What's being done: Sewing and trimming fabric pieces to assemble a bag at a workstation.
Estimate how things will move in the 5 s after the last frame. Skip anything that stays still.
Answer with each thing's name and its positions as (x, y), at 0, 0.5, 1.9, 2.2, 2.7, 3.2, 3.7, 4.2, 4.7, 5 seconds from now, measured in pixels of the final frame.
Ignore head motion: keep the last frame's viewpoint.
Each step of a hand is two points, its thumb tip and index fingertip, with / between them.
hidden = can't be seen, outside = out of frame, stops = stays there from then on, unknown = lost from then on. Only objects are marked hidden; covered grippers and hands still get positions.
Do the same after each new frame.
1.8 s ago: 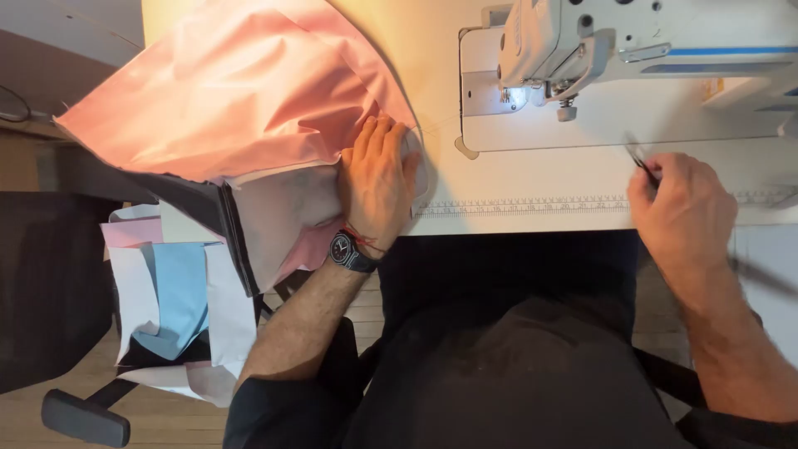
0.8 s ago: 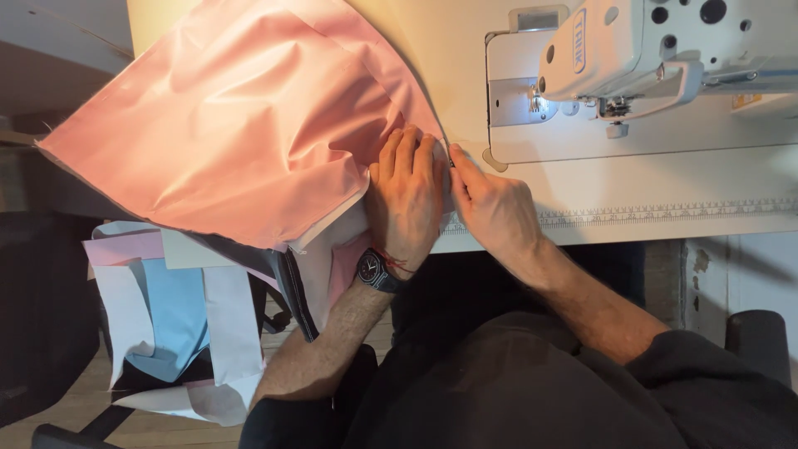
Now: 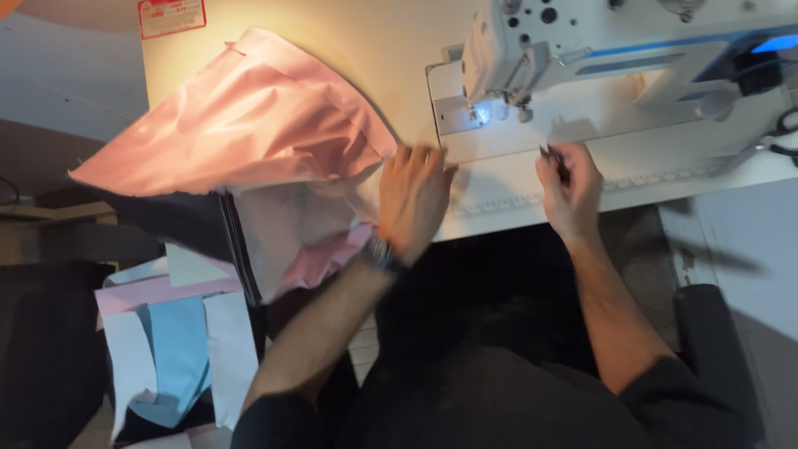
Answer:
pink and white fabric bag: (268, 162) (285, 153) outside outside outside outside outside outside outside outside
black thread snips: (556, 163) (565, 131) (539, 224) outside outside outside outside outside outside outside
left hand: (455, 173)/(443, 150) (460, 137)/(453, 133) outside outside outside outside outside outside outside outside
right hand: (543, 160)/(548, 155) (550, 126)/(555, 140) (488, 256)/(522, 245) outside outside outside outside outside outside outside

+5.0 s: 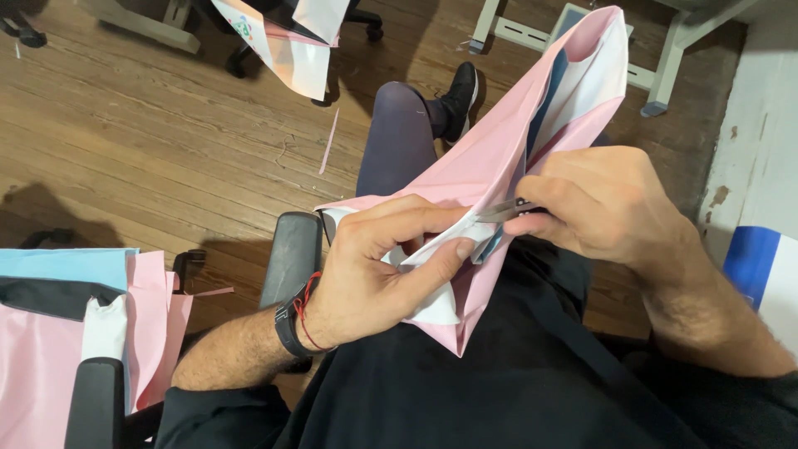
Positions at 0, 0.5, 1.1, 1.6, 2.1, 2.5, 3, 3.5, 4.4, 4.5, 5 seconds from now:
pink and white fabric bag: (499, 177) (500, 174) (492, 209) (485, 200) (486, 194) (493, 168) (495, 172) (494, 174) (498, 175) (499, 174) (502, 183)
black thread snips: (509, 210) (502, 212) (512, 179) (513, 180) (523, 180) (515, 203) (501, 216) (500, 218) (499, 219) (496, 221) (549, 169)
left hand: (462, 251)/(473, 221) (466, 249)/(473, 219) (445, 207)/(459, 212) (439, 234)/(444, 234) (437, 229)/(436, 238) (453, 243)/(458, 221) (460, 245)/(462, 222) (463, 248)/(461, 227) (444, 249)/(465, 221) (442, 247)/(468, 223) (465, 255)/(469, 227)
right hand: (504, 233)/(528, 188) (497, 238)/(518, 195) (494, 198)/(505, 164) (495, 204)/(511, 169) (503, 207)/(519, 171) (509, 223)/(513, 167) (498, 227)/(522, 181) (497, 231)/(519, 183) (497, 230)/(520, 186) (496, 234)/(517, 186) (530, 189)/(543, 145)

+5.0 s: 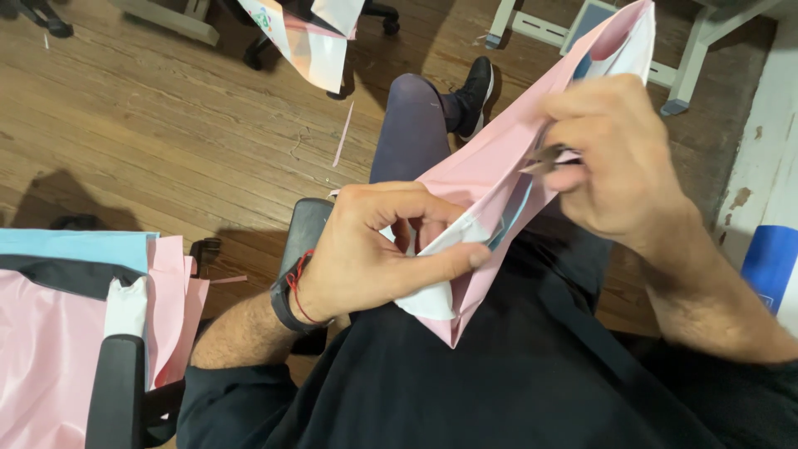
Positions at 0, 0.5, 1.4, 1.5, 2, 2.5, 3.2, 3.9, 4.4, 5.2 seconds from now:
pink and white fabric bag: (501, 175) (493, 199) (507, 172) (505, 180) (498, 190) (486, 185) (486, 191) (493, 171) (474, 165) (462, 174)
black thread snips: (549, 160) (513, 168) (547, 189) (551, 205) (537, 241) (530, 284) (515, 278) (558, 158) (611, 70) (465, 139)
left hand: (464, 247)/(468, 219) (418, 173)/(431, 162) (420, 192)/(435, 172) (419, 185)/(426, 174) (452, 250)/(460, 246) (445, 273)/(458, 281) (449, 282)/(467, 292) (424, 170)/(418, 143) (313, 79)/(306, 96) (330, 70)/(326, 94)
right hand: (530, 180)/(543, 136) (506, 194)/(510, 158) (516, 187)/(553, 158) (533, 225)/(545, 181) (550, 261)/(536, 232) (545, 320)/(541, 266) (540, 317)/(555, 280) (552, 171)/(545, 148) (591, 80)/(603, 69) (481, 142)/(469, 128)

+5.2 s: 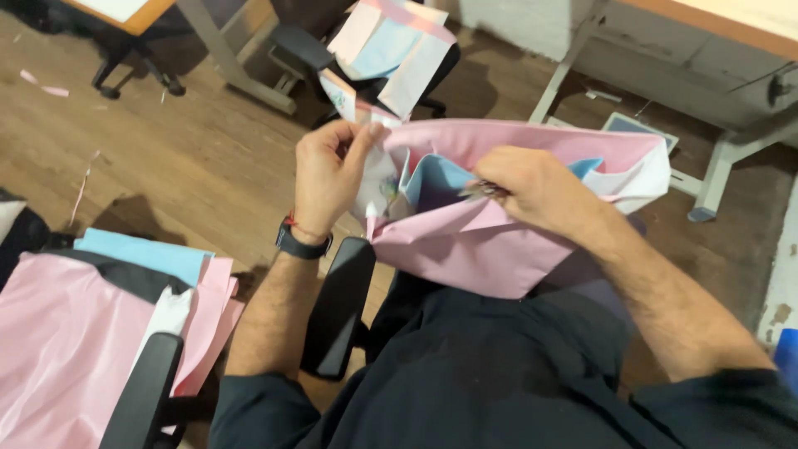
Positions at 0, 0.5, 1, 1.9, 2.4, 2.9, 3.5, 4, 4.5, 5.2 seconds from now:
pink and white fabric bag: (480, 218) (482, 204) (483, 199) (493, 219) (504, 224) (495, 221) (483, 212) (480, 213) (526, 202) (557, 214)
black thread snips: (484, 190) (527, 172) (530, 166) (515, 155) (499, 164) (504, 151) (580, 141) (610, 115) outside outside
left hand: (376, 129)/(370, 147) (353, 114)/(348, 128) (396, 137)/(395, 140) (389, 175)/(405, 188) (457, 249)/(442, 202) (382, 188)/(385, 187) (417, 236)/(383, 163) (381, 208)/(369, 161) (366, 111)/(330, 89) (436, 183)/(420, 183)
right hand: (497, 193)/(487, 180) (509, 181)/(533, 178) (529, 169)/(518, 159) (475, 195)/(523, 186) (465, 214)/(509, 196) (468, 207)/(516, 183) (544, 135)/(582, 143) (566, 120)/(607, 134) outside (776, 91)/(797, 144)

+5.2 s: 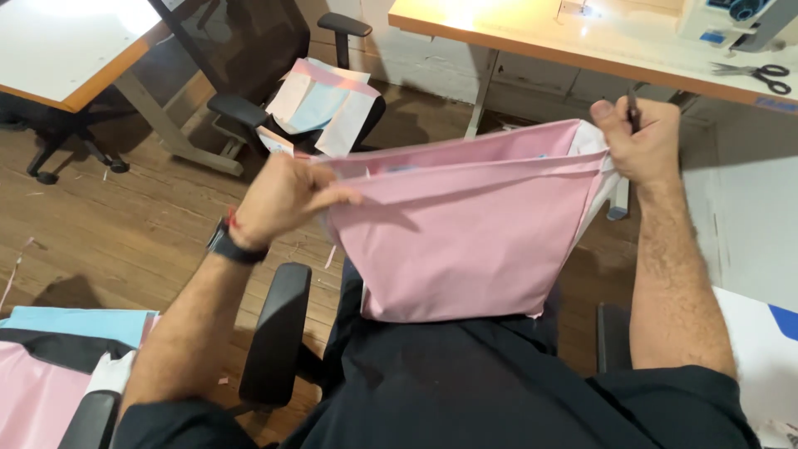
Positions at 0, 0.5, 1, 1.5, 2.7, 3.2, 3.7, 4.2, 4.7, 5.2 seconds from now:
pink and white fabric bag: (461, 218) (459, 184) (475, 182) (472, 179) (496, 195) (511, 193) (529, 201) (528, 205) (540, 216) (562, 220)
black thread snips: (632, 110) (674, 122) (702, 101) (654, 79) (679, 132) (733, 149) (772, 167) (781, 167) outside (757, 343)
left hand: (355, 202)/(344, 206) (326, 119)/(330, 149) (338, 68)/(341, 123) (381, 107)/(370, 78) (573, 162)/(557, 160) (572, 177)/(543, 193) (466, 175)/(441, 176) (408, 172)/(407, 174) (420, 143)/(421, 158) (465, 116)/(459, 137)
right hand: (594, 108)/(624, 143) (620, 138)/(653, 164) (638, 95)/(682, 137) (604, 125)/(657, 104) (632, 125)/(660, 153) (676, 135)/(703, 173) (717, 141)/(739, 187) (711, 141)/(743, 187) (763, 173)/(764, 216) (753, 344)/(761, 350)

